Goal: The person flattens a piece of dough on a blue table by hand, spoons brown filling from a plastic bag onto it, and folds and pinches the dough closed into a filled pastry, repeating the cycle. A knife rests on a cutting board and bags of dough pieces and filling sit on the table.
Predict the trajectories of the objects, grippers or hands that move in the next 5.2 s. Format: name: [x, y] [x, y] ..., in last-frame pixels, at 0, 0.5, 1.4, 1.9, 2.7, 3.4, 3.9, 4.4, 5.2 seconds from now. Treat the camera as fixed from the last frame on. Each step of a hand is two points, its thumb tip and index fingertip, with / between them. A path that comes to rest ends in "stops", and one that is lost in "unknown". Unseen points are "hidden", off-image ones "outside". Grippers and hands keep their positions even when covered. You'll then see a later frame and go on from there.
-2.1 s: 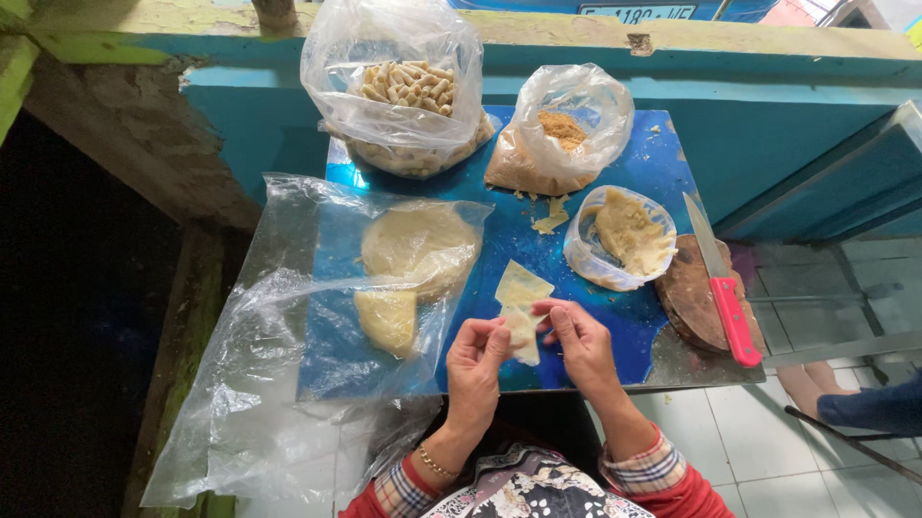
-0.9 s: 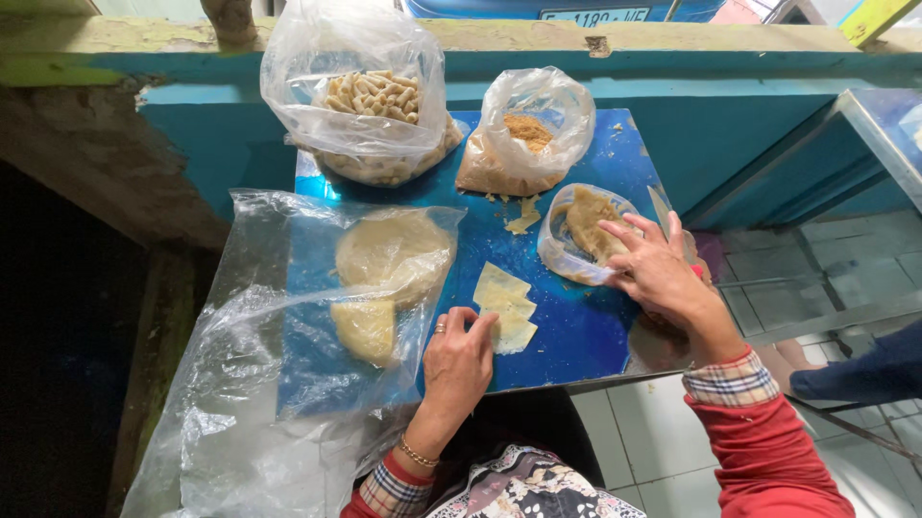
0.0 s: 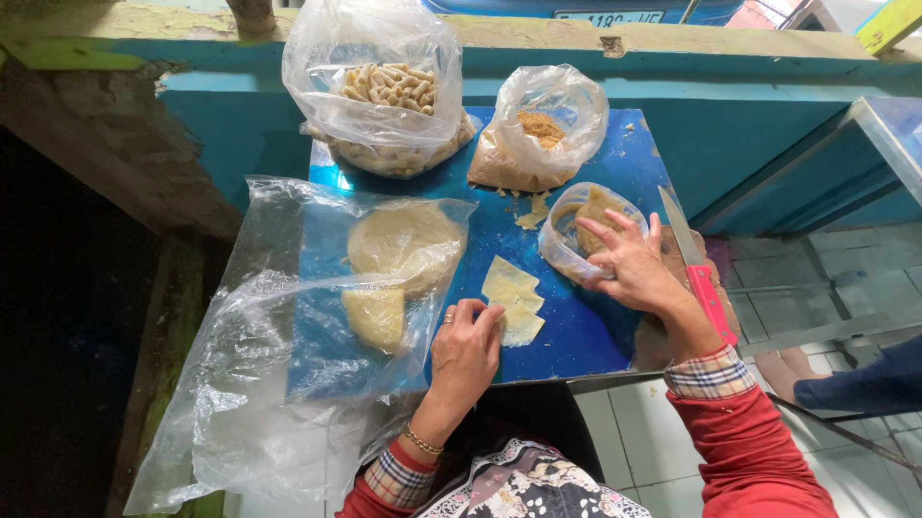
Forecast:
small plastic spoon: hidden hidden hidden hidden hidden hidden hidden [623, 254] [532, 137]
left hand: [497, 325]/[499, 309] [494, 325]/[498, 309] [494, 327]/[500, 310] [498, 327]/[499, 312] [496, 326]/[502, 313] [499, 320]/[501, 312] [498, 328]/[498, 318] [503, 332]/[501, 319] [502, 361]/[503, 335]
right hand: [588, 294]/[587, 276] [587, 269]/[602, 259] [584, 261]/[605, 246] [548, 313]/[511, 290] [532, 277]/[502, 247] [574, 263]/[586, 225] [608, 292]/[613, 265] [622, 268]/[618, 251] [543, 150]/[541, 152]

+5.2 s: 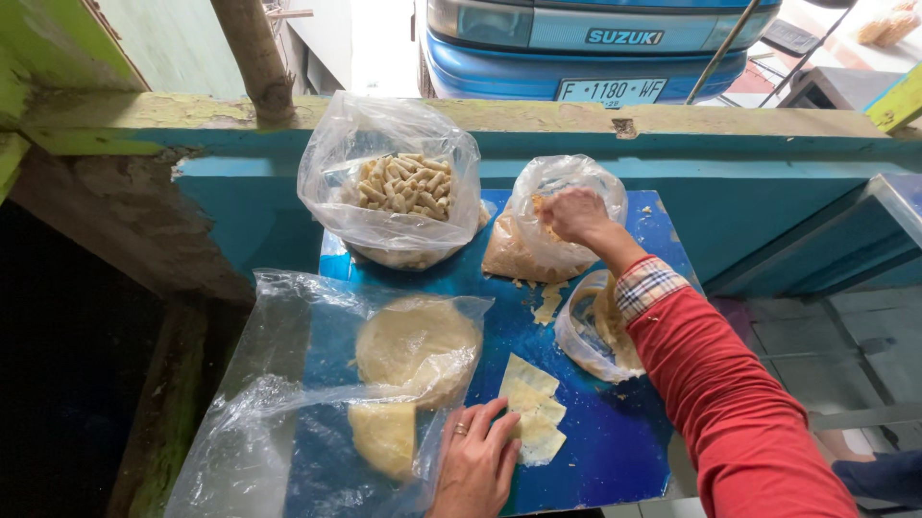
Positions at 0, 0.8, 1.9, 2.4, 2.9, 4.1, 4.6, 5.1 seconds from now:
small plastic spoon: [542, 204] [583, 206] [546, 405] [585, 206] [560, 220] stops
thin dough wrapper: [542, 445] [542, 445] [542, 445] [542, 445] [542, 445] [529, 432] [522, 427] [527, 418]
left hand: [515, 445]/[515, 417] [505, 415]/[506, 397] [494, 428]/[504, 408] [513, 434]/[505, 426] [511, 429]/[503, 425] [516, 425]/[516, 421] [515, 405]/[508, 399] [515, 393]/[506, 389]
right hand: [553, 215]/[550, 217] [600, 208]/[598, 210] [569, 399]/[568, 391] [607, 206]/[607, 204] [565, 408]/[570, 398] [530, 424]/[529, 412] [529, 422]/[527, 409] [528, 398]/[532, 390]

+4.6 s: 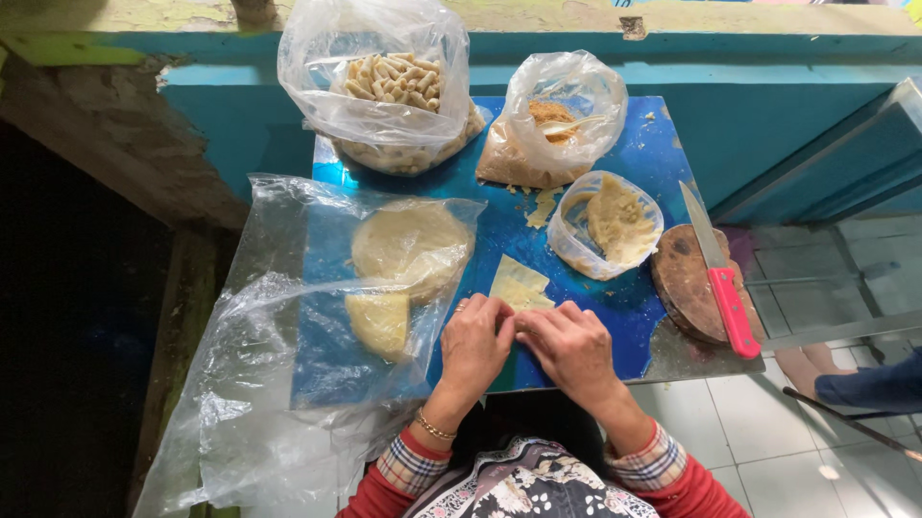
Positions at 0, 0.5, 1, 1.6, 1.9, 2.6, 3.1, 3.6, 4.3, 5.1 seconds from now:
small plastic spoon: [560, 128] [560, 128] [560, 128] [560, 128] [560, 128] hidden hidden [586, 128] [532, 284] [588, 119]
thin dough wrapper: [514, 325] [520, 318] [521, 310] [517, 316] [517, 302] [458, 64] hidden hidden hidden hidden
left hand: [512, 319]/[506, 313] [513, 309]/[504, 305] [514, 308]/[513, 308] [512, 306]/[511, 297] [510, 308]/[508, 285] [518, 326]/[518, 320] [527, 335]/[522, 330] [520, 325]/[518, 320] [506, 308]/[521, 291] [502, 325]/[494, 317]
right hand: [525, 333]/[523, 321] [525, 312]/[529, 305] [529, 310]/[528, 303] [531, 311]/[526, 297] [524, 308]/[524, 288] [497, 63]/[489, 46] [589, 130]/[590, 129] [609, 126]/[608, 131] [553, 282]/[555, 279] [608, 121]/[604, 124]

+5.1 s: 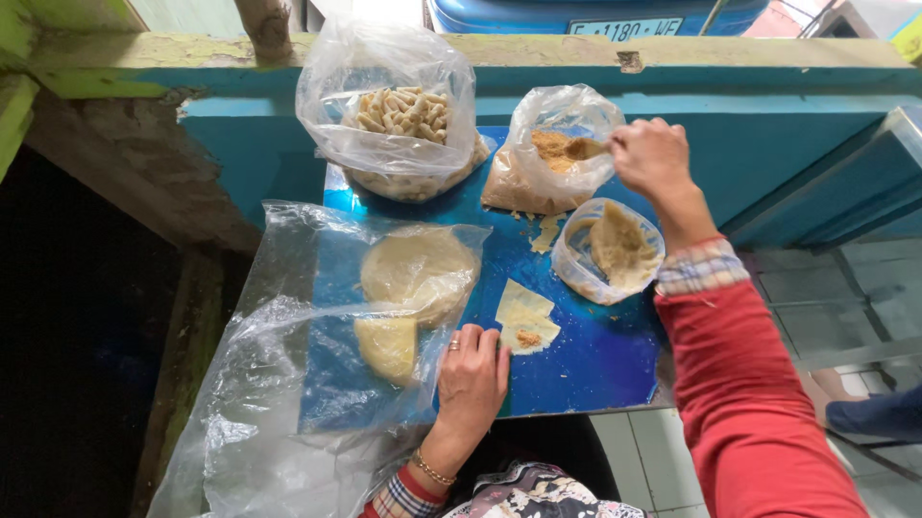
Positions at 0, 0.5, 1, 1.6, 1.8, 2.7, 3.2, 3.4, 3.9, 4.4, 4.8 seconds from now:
small plastic spoon: [588, 148] [578, 167] stops
thin dough wrapper: [530, 335] [530, 335] [525, 335] [527, 344] [522, 337] [523, 349] [522, 348] [523, 348] [522, 346] [524, 351] [514, 347]
left hand: [506, 349]/[498, 340] [506, 339]/[497, 338] [504, 337]/[496, 333] [519, 352]/[516, 346] [509, 342]/[510, 339] [514, 369]/[512, 364] [514, 356]/[508, 350] [518, 363]/[515, 357] [520, 358]/[515, 350] [516, 361]/[515, 352] [499, 349]/[508, 332]
right hand: [608, 150]/[604, 152] [564, 300]/[571, 296] [538, 330]/[547, 320] [529, 355]/[528, 331] [526, 343]/[523, 331] [528, 372]/[528, 364] [524, 371]/[528, 362] [525, 362]/[528, 355] [528, 359]/[532, 351] [533, 364]/[535, 356] [529, 374]/[527, 341]

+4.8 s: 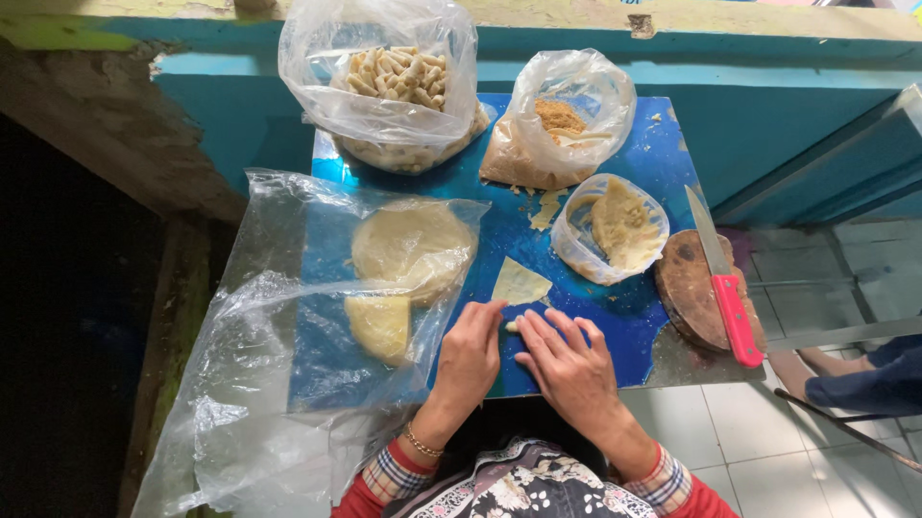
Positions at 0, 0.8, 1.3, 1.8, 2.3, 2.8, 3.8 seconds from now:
small plastic spoon: [582, 138] [567, 129] [561, 126] [578, 161] [530, 269] [539, 255] [573, 131]
left hand: [494, 325]/[503, 308] [518, 351]/[528, 315] [522, 346]/[522, 312] [513, 330]/[513, 300] [505, 307]/[512, 270] [495, 305]/[498, 278] [491, 283]/[486, 277]
right hand: [524, 350]/[523, 318] [560, 72]/[571, 71] [574, 131]/[574, 131] [602, 161]/[602, 158] [547, 263]/[546, 262] [559, 247]/[561, 244] [544, 268]/[551, 259]

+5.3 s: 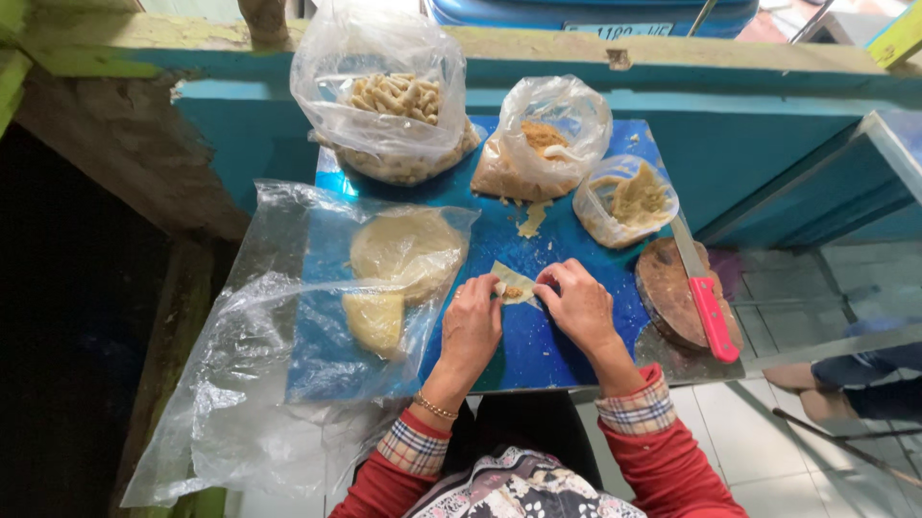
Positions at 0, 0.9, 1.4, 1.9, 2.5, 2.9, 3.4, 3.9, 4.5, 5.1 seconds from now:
thin dough wrapper: [513, 286] [501, 277] [501, 311] [501, 326] [500, 321] [501, 321] [511, 323] stops
left hand: [498, 300]/[495, 281] [491, 294]/[494, 292] [495, 320]/[491, 318] [498, 348]/[496, 351] [500, 344]/[496, 343] [500, 338]/[496, 337] stops
right hand: [536, 288]/[543, 283] [509, 299]/[507, 292] [510, 325]/[511, 318] [511, 346]/[516, 340] [508, 343]/[510, 335] [512, 338]/[515, 332] [602, 263]/[608, 233] [637, 241]/[625, 231] [556, 329]/[516, 318] [538, 332]/[526, 323]

